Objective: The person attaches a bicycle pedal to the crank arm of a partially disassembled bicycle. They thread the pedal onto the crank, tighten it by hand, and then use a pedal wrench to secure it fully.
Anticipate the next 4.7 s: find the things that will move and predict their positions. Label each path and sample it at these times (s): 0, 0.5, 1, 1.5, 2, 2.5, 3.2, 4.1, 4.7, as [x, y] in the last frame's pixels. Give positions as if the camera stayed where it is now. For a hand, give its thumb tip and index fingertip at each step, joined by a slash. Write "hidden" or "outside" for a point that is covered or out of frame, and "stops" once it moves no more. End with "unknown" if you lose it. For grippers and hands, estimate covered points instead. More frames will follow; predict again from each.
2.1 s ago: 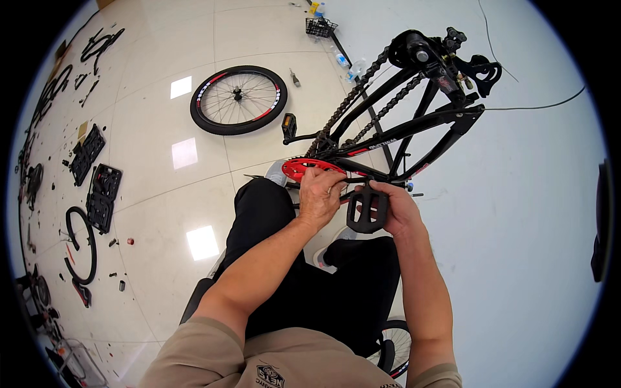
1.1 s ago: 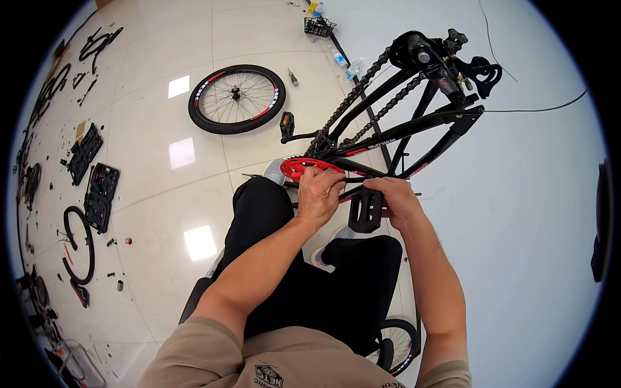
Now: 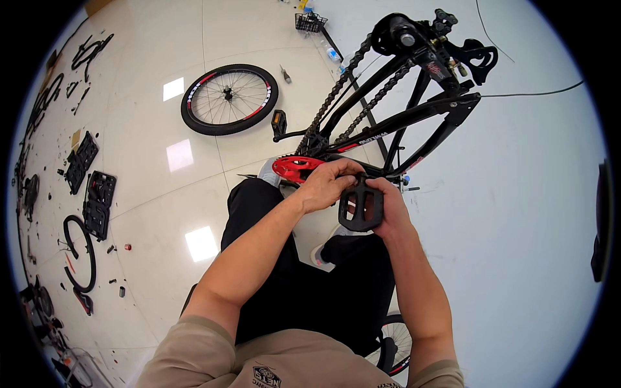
black and red bicycle frame: [376, 132] [379, 131] [364, 125] [347, 119] [342, 117] [330, 114] [326, 117] [330, 115] [325, 117]
black plastic pedal: [361, 208] [363, 207] [349, 207] [321, 194] [314, 187] [308, 183] [313, 194] [288, 166] [283, 168]
left hand: [352, 179]/[361, 173] [355, 178]/[363, 172] [355, 179]/[362, 177] [332, 165]/[337, 162] [320, 163]/[327, 154] [303, 177]/[310, 157] [303, 187]/[308, 166] [298, 174]/[300, 158] [299, 165]/[298, 155]
right hand: [370, 179]/[360, 181] [383, 174]/[370, 180] [354, 213]/[344, 210] [320, 218]/[315, 217] [317, 212]/[313, 211] [315, 214]/[309, 211] [317, 216]/[313, 215] [289, 222]/[285, 219] [285, 226]/[280, 223]

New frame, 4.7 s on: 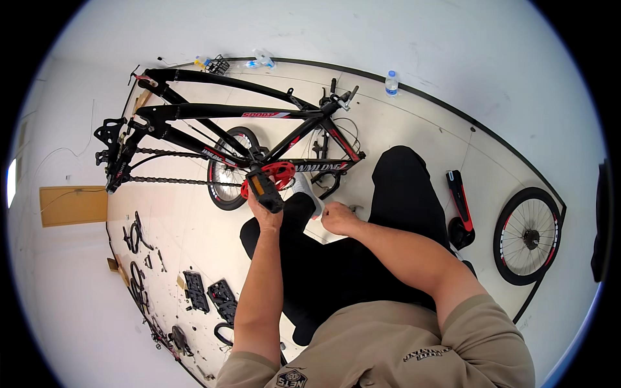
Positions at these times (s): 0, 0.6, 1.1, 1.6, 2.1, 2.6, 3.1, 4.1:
black and red bicycle frame: [248, 136] [246, 135] [242, 134] [247, 133] [246, 135] [247, 135] [252, 132] [258, 125]
black plastic pedal: [265, 192] [248, 198] [263, 193] [266, 190] [259, 191] [259, 191] [249, 194] [201, 224]
small dark bolt: hidden [338, 213] [356, 231] [356, 230] [359, 234] [362, 230] [365, 228] hidden
left hand: [272, 178]/[265, 173] [268, 179]/[265, 172] [260, 181]/[264, 174] [274, 180]/[273, 174] [272, 183]/[271, 174] [269, 183]/[269, 174] [278, 182]/[273, 173] [284, 175]/[279, 169]
right hand: [326, 217]/[324, 217] [345, 216]/[343, 233] [360, 229]/[362, 245] [363, 228]/[364, 242] [365, 226]/[366, 241] [367, 224]/[368, 240] [368, 223]/[371, 238] [373, 217]/[375, 231]

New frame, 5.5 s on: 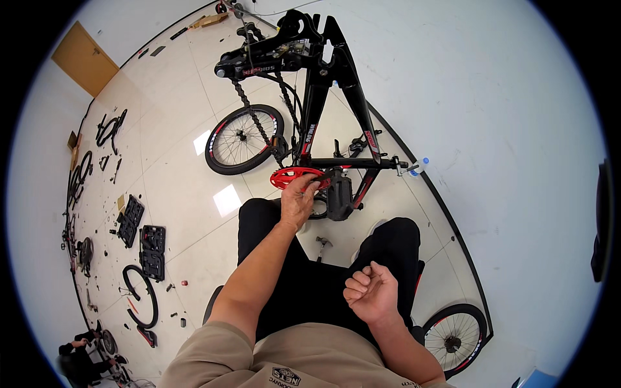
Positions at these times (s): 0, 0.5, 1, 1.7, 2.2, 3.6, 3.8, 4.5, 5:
black and red bicycle frame: [325, 131] [325, 131] [325, 131] [325, 131] [325, 131] [331, 132] [337, 130] [344, 126] [340, 126]
left hand: [317, 185]/[316, 177] [317, 184]/[316, 178] [318, 185]/[317, 176] [319, 189]/[319, 176] [319, 190]/[319, 176] [327, 192]/[327, 176] [329, 193]/[329, 176] [333, 200]/[336, 178] [333, 202]/[336, 180]

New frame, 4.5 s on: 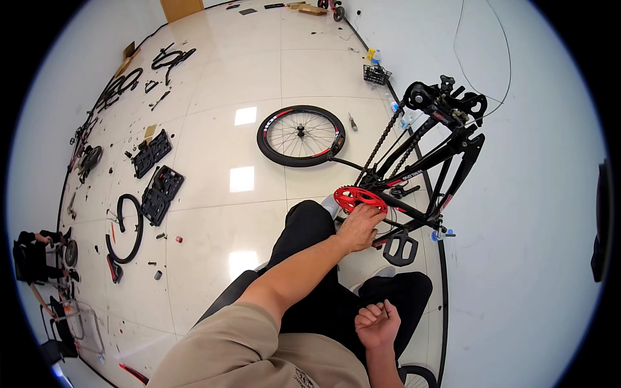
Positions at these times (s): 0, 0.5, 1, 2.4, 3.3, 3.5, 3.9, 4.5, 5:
black and red bicycle frame: [412, 175] [409, 173] [413, 173] [417, 187] [425, 199] [425, 204] [426, 210] stops
black plastic pedal: [400, 249] [400, 249] [400, 249] [388, 254] [368, 259] [363, 259] stops
left hand: [373, 232]/[385, 215] [372, 233]/[384, 216] [373, 231]/[384, 212] [327, 147]/[334, 152] [351, 142]/[364, 146] [354, 143]/[366, 148] [357, 144]/[368, 150] [361, 143]/[374, 151] [359, 142]/[375, 152]
right hand: [388, 300]/[384, 308] [386, 300]/[383, 308] [388, 299]/[383, 306] [397, 257]/[390, 257] [375, 266]/[373, 265] [370, 267]/[369, 267] stops

